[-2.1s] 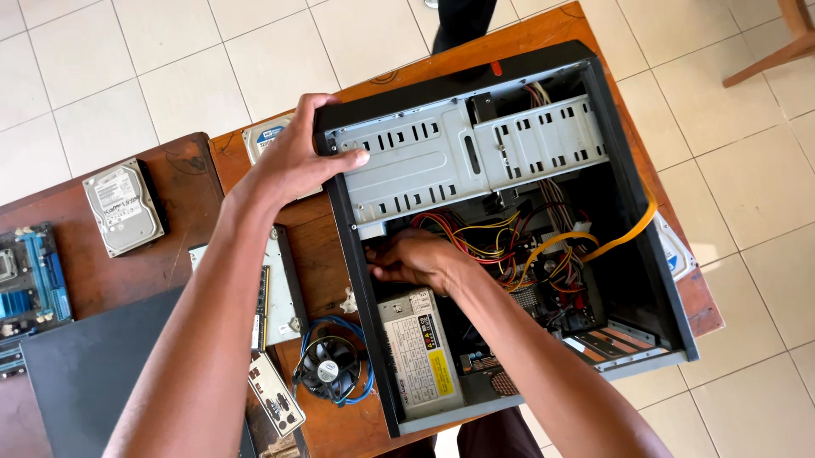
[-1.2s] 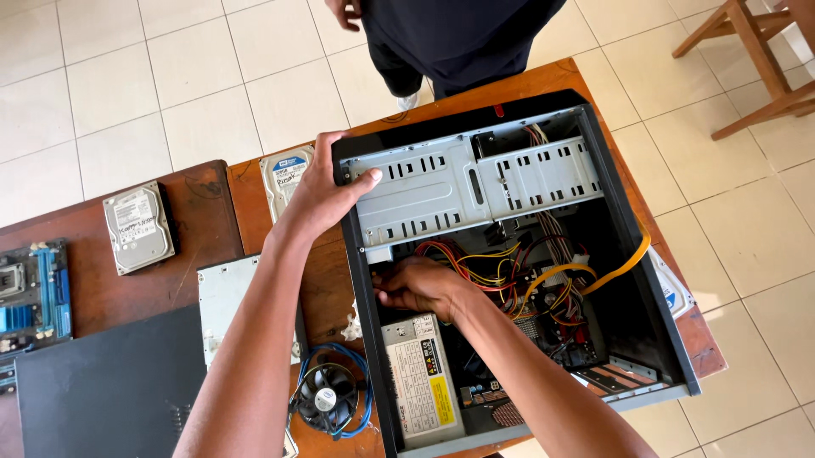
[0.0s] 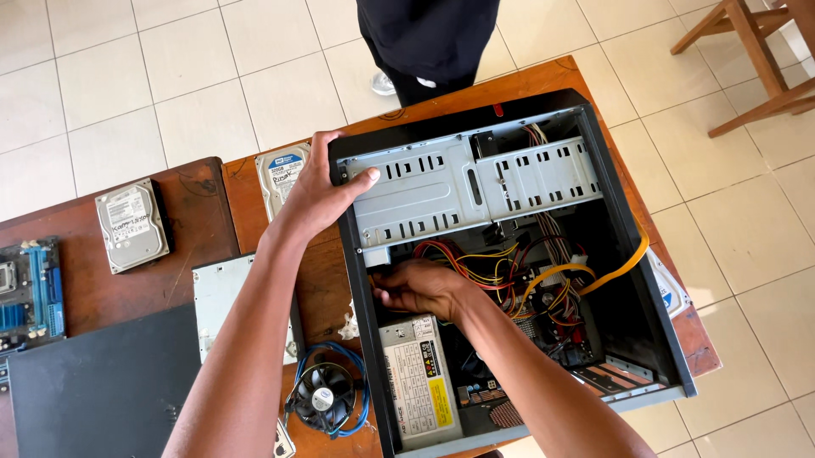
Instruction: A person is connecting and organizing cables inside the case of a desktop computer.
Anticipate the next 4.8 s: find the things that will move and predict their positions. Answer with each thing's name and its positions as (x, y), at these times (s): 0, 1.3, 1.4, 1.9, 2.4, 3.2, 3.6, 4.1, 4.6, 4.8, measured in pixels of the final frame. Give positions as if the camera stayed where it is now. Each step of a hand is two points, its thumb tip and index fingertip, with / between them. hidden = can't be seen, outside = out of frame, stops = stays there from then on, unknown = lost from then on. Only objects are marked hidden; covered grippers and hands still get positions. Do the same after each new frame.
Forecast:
yellow SATA data cable: (532, 284) (531, 289) (532, 288) (529, 287) (528, 290) (529, 292) (536, 292) (529, 306) (520, 302) (519, 304)
right hand: (373, 280)/(369, 277) (379, 277)/(371, 274) (379, 278)/(371, 273) (380, 279)/(369, 271) (379, 280)/(373, 277) (380, 281)/(373, 276) (376, 297)/(374, 288) (394, 288)/(378, 284) (396, 279)/(387, 278) (399, 290)/(382, 290)

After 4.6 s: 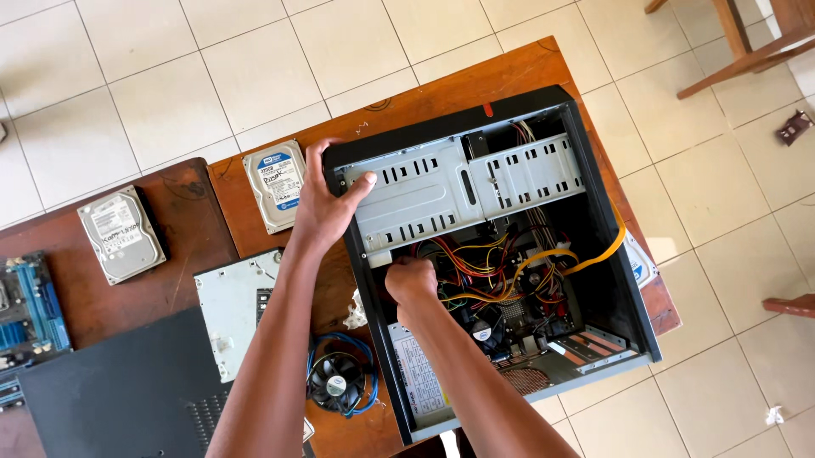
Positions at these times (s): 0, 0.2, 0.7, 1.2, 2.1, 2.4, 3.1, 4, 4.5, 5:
yellow SATA data cable: (512, 285) (510, 285) (508, 286) (506, 286) (529, 278) (528, 279) (532, 280) (541, 285) (535, 308) (532, 299)
left hand: (370, 172)/(338, 136) (373, 170)/(340, 135) (371, 171)/(340, 137) (372, 172)/(339, 137) (372, 170)/(341, 139) (373, 174)/(339, 142) (377, 186)/(337, 146) (366, 191)/(339, 149) (362, 188)/(338, 143) (357, 185)/(340, 149)
right hand: (397, 271)/(387, 269) (399, 279)/(382, 279) (392, 287)/(377, 285) (389, 286)/(376, 282) (388, 310)/(386, 306) (385, 310)/(384, 308) (396, 280)/(394, 280) (408, 291)/(406, 292) (480, 371)/(467, 354) (486, 357)/(482, 351)

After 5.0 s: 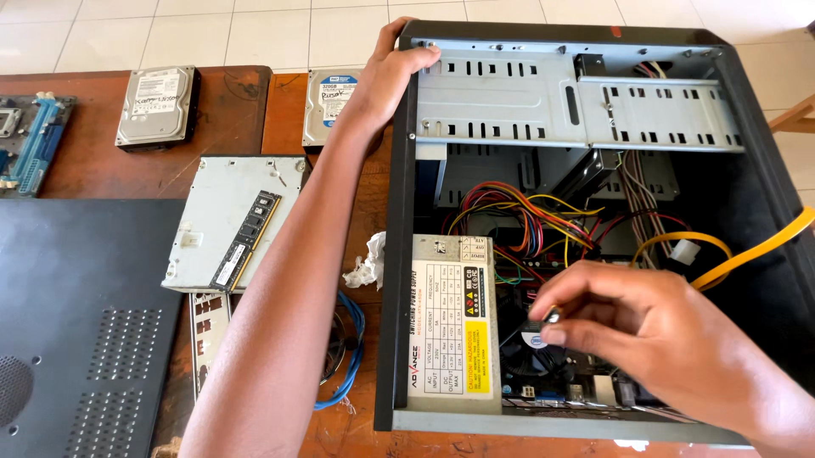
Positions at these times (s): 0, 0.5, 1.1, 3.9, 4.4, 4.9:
yellow SATA data cable: (647, 243) (643, 299) (620, 279) hidden hidden (674, 244)
yellow SATA data cable: (774, 242) (774, 242) (774, 242) outside (810, 211) (810, 211)
left hand: (432, 53)/(424, 27) (433, 58)/(423, 31) (434, 37)/(415, 27) unknown
right hand: (543, 335)/(537, 327) (813, 294)/(749, 257) (646, 393)/(613, 350) outside outside (639, 343)/(630, 320)

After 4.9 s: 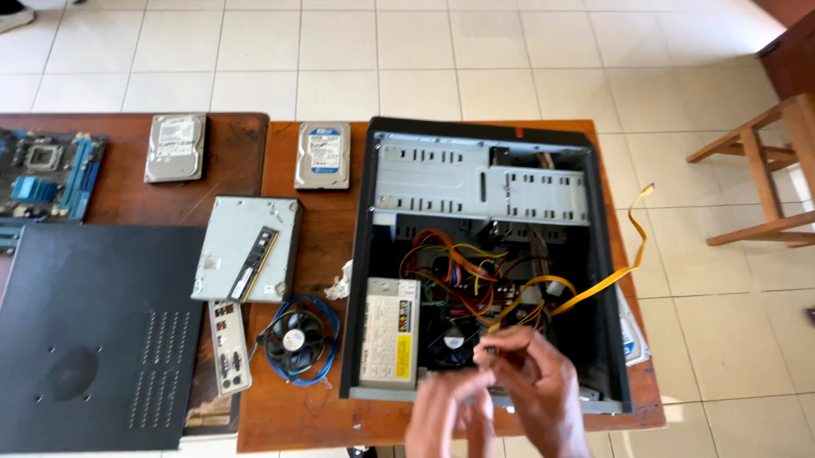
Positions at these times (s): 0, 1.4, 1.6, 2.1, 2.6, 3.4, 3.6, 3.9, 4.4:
yellow SATA data cable: (512, 305) (480, 314) (479, 311) (479, 312) (479, 307) (476, 301) (470, 304) (435, 322) (502, 298)
left hand: (469, 389)/(483, 362) (444, 377)/(446, 372) (442, 369)/(441, 365) (430, 344)/(430, 359) (438, 351)/(445, 348) (408, 329)/(410, 330) (396, 338)/(405, 338) (354, 233)/(362, 221) (393, 141)/(385, 120)
right hand: (484, 363)/(484, 349) (463, 378)/(452, 364) (459, 370)/(445, 352) (445, 349)/(442, 336) (459, 342)/(448, 331) (433, 352)/(427, 346) (422, 360)/(414, 349) (431, 262)/(435, 259) (412, 250)/(415, 245)

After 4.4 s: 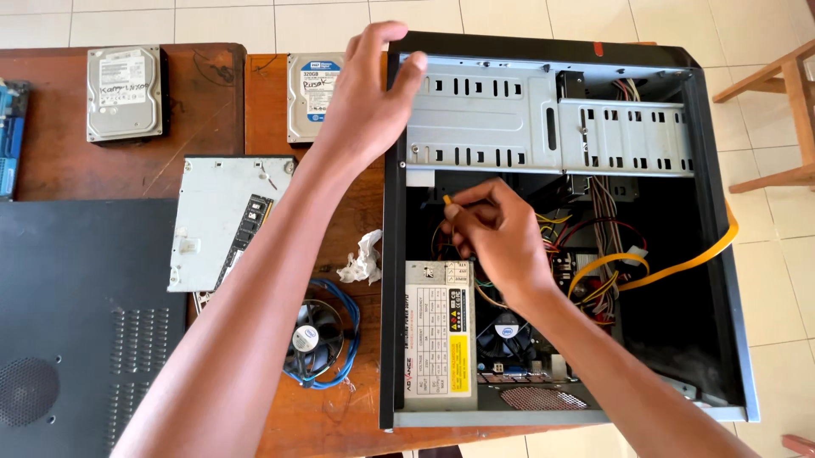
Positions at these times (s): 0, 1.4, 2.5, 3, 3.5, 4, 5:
yellow SATA data cable: (577, 276) (571, 267) (556, 274) (556, 273) (555, 274) (554, 275) (550, 278)
left hand: (426, 58)/(407, 30) (440, 78)/(428, 21) (441, 73)/(430, 25) (441, 73)/(430, 27) (441, 72)/(431, 26) (438, 73)/(425, 27) (435, 74)/(422, 30)
right hand: (449, 215)/(453, 209) (413, 223)/(408, 217) (404, 226)/(390, 213) (404, 225)/(389, 215) (405, 225)/(389, 213) (405, 219)/(399, 215) (399, 233)/(393, 224)

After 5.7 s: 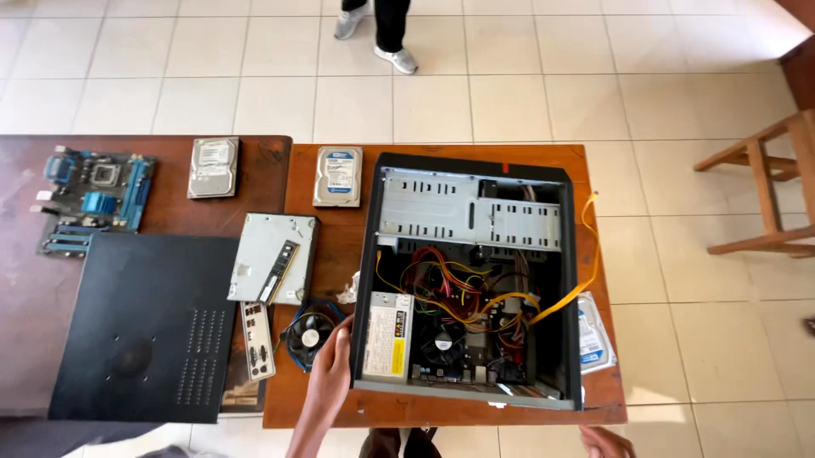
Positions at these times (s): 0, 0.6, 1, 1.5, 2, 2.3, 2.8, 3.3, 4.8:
yellow SATA data cable: (588, 281) (599, 284) (615, 333) (527, 404) (521, 402) (509, 381) (503, 367) (495, 377) (507, 350)
left hand: (345, 332)/(361, 314) (369, 337)/(366, 316) (368, 345)/(352, 314) outside outside/(561, 455) (477, 434)/(480, 430) (404, 326)/(401, 290) (401, 328)/(396, 298) (397, 317)/(395, 289)
right hand: (593, 450)/(584, 423) (644, 250)/(620, 251) (711, 298)/(711, 303) outside/(548, 453) outside outside (583, 345)/(568, 328) (534, 348)/(533, 348) (497, 284)/(498, 277)

